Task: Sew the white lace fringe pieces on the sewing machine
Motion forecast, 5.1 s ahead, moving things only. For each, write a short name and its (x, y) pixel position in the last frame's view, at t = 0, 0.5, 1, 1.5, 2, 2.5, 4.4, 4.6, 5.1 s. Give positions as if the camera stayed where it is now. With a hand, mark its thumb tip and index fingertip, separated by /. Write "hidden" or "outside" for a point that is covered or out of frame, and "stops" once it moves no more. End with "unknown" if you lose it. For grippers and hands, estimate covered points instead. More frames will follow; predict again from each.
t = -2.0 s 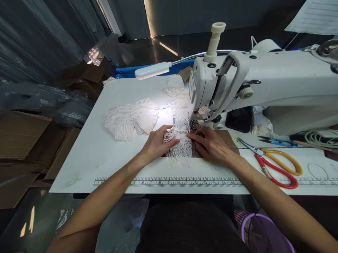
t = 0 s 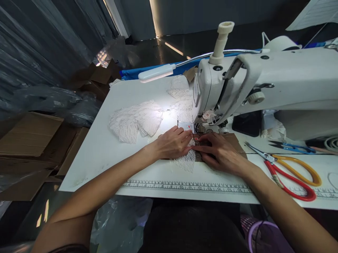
white lace fringe piece: (187, 153) (188, 149) (189, 149) (190, 148) (191, 146) (193, 140) (190, 138) stops
left hand: (191, 148)/(193, 139) (194, 143)/(194, 134) (193, 142)/(196, 134) (193, 142)/(196, 141) (194, 143)/(195, 135) (194, 139)/(193, 130) (192, 150)/(193, 148) (193, 147)/(191, 147) (194, 148)/(193, 149)
right hand: (202, 155)/(190, 149) (203, 151)/(193, 144) (203, 150)/(193, 142) (204, 150)/(193, 143) (202, 145)/(194, 138) (202, 143)/(194, 136) (258, 154)/(245, 144) (211, 140)/(207, 139) (209, 138)/(203, 135)

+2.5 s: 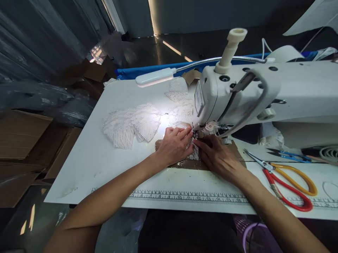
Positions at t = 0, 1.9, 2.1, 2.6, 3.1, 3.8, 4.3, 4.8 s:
white lace fringe piece: (192, 146) (189, 145) (190, 144) (190, 144) (188, 141) (187, 133) (185, 130) (185, 127)
left hand: (194, 145)/(193, 136) (192, 157)/(193, 155) (193, 155)/(191, 154) (193, 156)/(192, 157) (193, 159)/(193, 158) (193, 159)/(195, 153) (191, 156)/(194, 146) (192, 152)/(194, 142)
right hand: (202, 151)/(194, 143) (262, 168)/(247, 156) (211, 148)/(207, 145) (209, 145)/(203, 141) (206, 154)/(196, 147) (204, 150)/(195, 143) stops

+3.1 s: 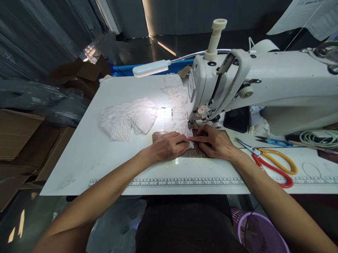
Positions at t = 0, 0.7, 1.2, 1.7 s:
white lace fringe piece: (183, 131) (182, 124) (180, 122) (180, 119)
left hand: (188, 147)/(188, 147) (188, 147)/(190, 142) (186, 144)/(189, 136) (187, 142)/(189, 133)

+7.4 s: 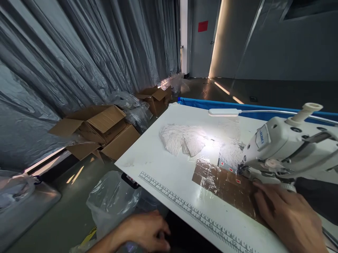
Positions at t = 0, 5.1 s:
right hand: (259, 193)/(255, 184) outside/(267, 220)

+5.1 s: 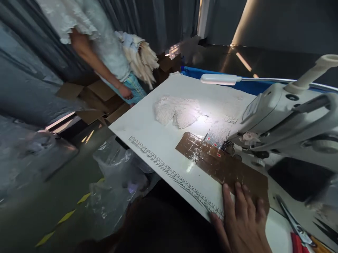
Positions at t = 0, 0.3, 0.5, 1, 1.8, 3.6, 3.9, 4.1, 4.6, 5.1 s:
white lace fringe piece: hidden hidden hidden hidden hidden hidden hidden (163, 110) (167, 122) (198, 179)
stool with purple seat: hidden (145, 210) (154, 220) (157, 238) hidden hidden hidden hidden hidden hidden
right hand: (215, 213)/(227, 187) (217, 222)/(229, 190) (218, 226)/(227, 189) (221, 234)/(226, 188) (216, 226)/(228, 190) (213, 221)/(224, 194) unknown

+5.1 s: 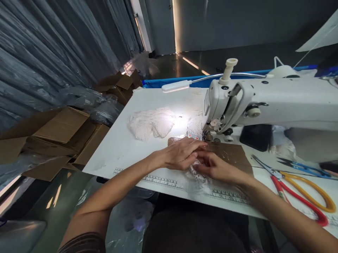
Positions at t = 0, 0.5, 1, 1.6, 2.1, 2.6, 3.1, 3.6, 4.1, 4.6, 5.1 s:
white lace fringe piece: (198, 176) (205, 161) (200, 158) (201, 158) (208, 158) (193, 160) (188, 155) stops
left hand: (198, 159)/(209, 152) (192, 160)/(188, 155) (200, 131)/(200, 134) (200, 129)/(201, 130) (192, 163)/(195, 157) (194, 155)/(191, 139) (191, 154)/(184, 137) (189, 151)/(184, 136) (188, 150)/(184, 137) (188, 150)/(183, 137) (185, 146)/(182, 136)
right hand: (194, 171)/(189, 165) (213, 156)/(205, 144) (217, 147)/(214, 145) (216, 151)/(216, 146) (219, 150)/(221, 148) (198, 148)/(197, 138) (206, 157)/(197, 148) (206, 155)/(198, 146) (210, 156)/(199, 146) (208, 163)/(197, 158) (207, 162)/(197, 157)

